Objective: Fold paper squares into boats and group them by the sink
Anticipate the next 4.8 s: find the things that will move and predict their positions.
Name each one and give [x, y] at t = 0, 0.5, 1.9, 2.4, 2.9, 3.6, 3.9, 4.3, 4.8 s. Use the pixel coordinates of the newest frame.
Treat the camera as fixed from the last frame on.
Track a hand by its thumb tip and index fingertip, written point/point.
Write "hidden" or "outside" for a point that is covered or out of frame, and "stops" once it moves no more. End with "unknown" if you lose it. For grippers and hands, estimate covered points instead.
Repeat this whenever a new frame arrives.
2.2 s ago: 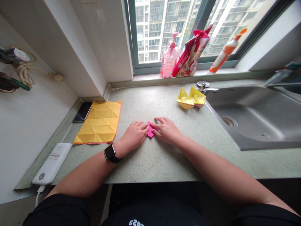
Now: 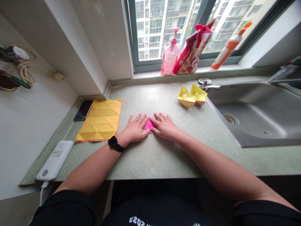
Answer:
pink paper boat: [150, 125] [150, 125] [152, 120] [151, 121] [152, 123] [155, 114] [154, 122] [153, 127] [153, 127]
left hand: [150, 130]/[149, 118] [146, 127]/[148, 119] [149, 123]/[151, 122] [151, 126]/[151, 127] [148, 125]/[148, 126] [137, 115]/[137, 116] [148, 126]/[147, 119] [153, 135]/[152, 130] [150, 134]/[150, 129]
right hand: [150, 129]/[149, 119] [151, 129]/[152, 119] [156, 121]/[154, 124] [153, 124]/[153, 127] [157, 123]/[157, 126] [172, 108]/[172, 109] [166, 115]/[165, 115] [157, 122]/[156, 120] [159, 126]/[157, 126]

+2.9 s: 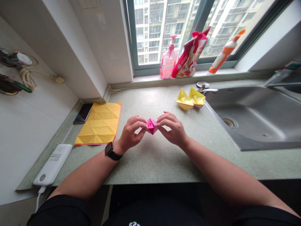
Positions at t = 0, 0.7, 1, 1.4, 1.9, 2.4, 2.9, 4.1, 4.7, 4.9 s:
pink paper boat: [151, 126] [154, 117] [153, 125] [152, 130] [152, 130] [152, 131] [151, 132] [151, 123] stops
left hand: [147, 128]/[147, 129] [136, 118]/[136, 119] [147, 129]/[146, 122] [152, 138]/[151, 133] [150, 138]/[149, 132] [152, 136]/[149, 134] [146, 132]/[146, 135] [143, 125]/[143, 127] [141, 132]/[142, 120] [147, 133]/[142, 122]
right hand: [156, 126]/[156, 129] [171, 111]/[171, 112] [165, 118]/[164, 118] [156, 125]/[155, 123] [159, 129]/[156, 129] [157, 133]/[154, 133] [155, 133]/[151, 123] [164, 121]/[163, 122] [163, 122]/[160, 126] [164, 121]/[163, 124]

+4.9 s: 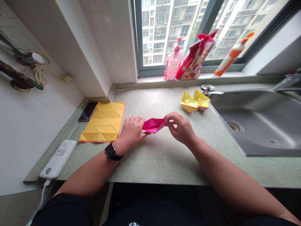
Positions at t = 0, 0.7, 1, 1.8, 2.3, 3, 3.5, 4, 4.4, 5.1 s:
pink paper boat: [154, 126] [152, 126] [156, 127] [155, 127] [152, 132] [154, 130] [153, 131] [152, 132] [152, 132] [153, 136]
left hand: [149, 133]/[145, 122] [143, 130]/[147, 125] [143, 129]/[147, 127] [146, 133]/[147, 129] [148, 130]/[148, 133] [152, 129]/[154, 138] [154, 128]/[152, 135] [150, 126]/[152, 126] [149, 126]/[150, 125] [154, 131]/[155, 121]
right hand: [168, 122]/[166, 124] [167, 124]/[167, 126] [161, 129]/[159, 114] [157, 129]/[157, 122] [156, 134]/[153, 120] [155, 132]/[154, 130] [158, 126]/[156, 132] [157, 128]/[154, 123] [154, 130]/[154, 125] [154, 137]/[153, 125]

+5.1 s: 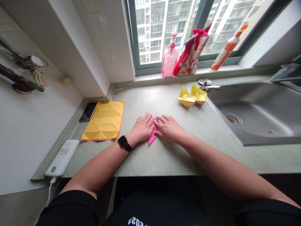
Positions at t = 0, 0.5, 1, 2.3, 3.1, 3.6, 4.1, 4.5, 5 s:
pink paper boat: [153, 132] [152, 130] [152, 130] [152, 128] [156, 124] [155, 124] stops
left hand: [153, 127]/[154, 118] [155, 139]/[154, 119] [154, 135]/[154, 118] [154, 127]/[154, 127] [151, 123]/[153, 120] [149, 123]/[150, 119] [159, 136]/[160, 130] [161, 138]/[158, 137] [162, 137]/[164, 137]
right hand: [154, 133]/[153, 122] [153, 138]/[153, 123] [154, 131]/[153, 124] [157, 124]/[153, 116] [159, 122]/[157, 124] [157, 125]/[158, 126] stops

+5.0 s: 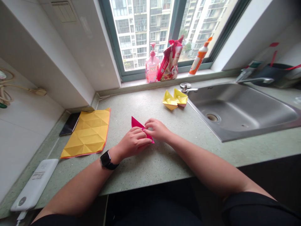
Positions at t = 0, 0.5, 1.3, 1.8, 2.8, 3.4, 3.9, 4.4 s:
pink paper boat: [141, 128] [168, 97] [193, 90] [185, 96] [171, 108] stops
yellow paper boat: [170, 101] [170, 101] [171, 100] [165, 111] [165, 116] stops
left hand: [149, 143]/[152, 143] [135, 122]/[138, 117] [164, 106]/[167, 107] [155, 113]/[160, 115] [158, 117]/[163, 117] stops
right hand: [143, 130]/[144, 132] [171, 99]/[169, 102] [196, 90]/[191, 93] unknown

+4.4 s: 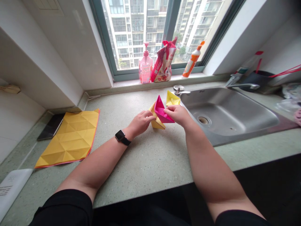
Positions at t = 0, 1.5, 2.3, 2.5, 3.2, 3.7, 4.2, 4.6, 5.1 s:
pink paper boat: [162, 112] [149, 116] [152, 115] [151, 116] [156, 110] [162, 96] [162, 101] [161, 102] [161, 102]
yellow paper boat: [157, 121] [151, 125] [152, 126] [153, 126] [158, 119] [164, 104] [164, 108] stops
left hand: [151, 119]/[156, 121] [143, 117]/[146, 117] [149, 120]/[150, 121] [150, 128]/[151, 123] [150, 115]/[152, 115] [156, 104]/[158, 103] [153, 106]/[157, 102] [141, 104]/[143, 98] [84, 115]/[83, 105]
right hand: [163, 111]/[168, 116] [152, 115]/[152, 116] [154, 111]/[153, 119] [153, 111]/[153, 118] [179, 96]/[167, 101] [203, 97]/[193, 95] [196, 97]/[191, 95] [189, 97]/[187, 93] [140, 127]/[134, 125]

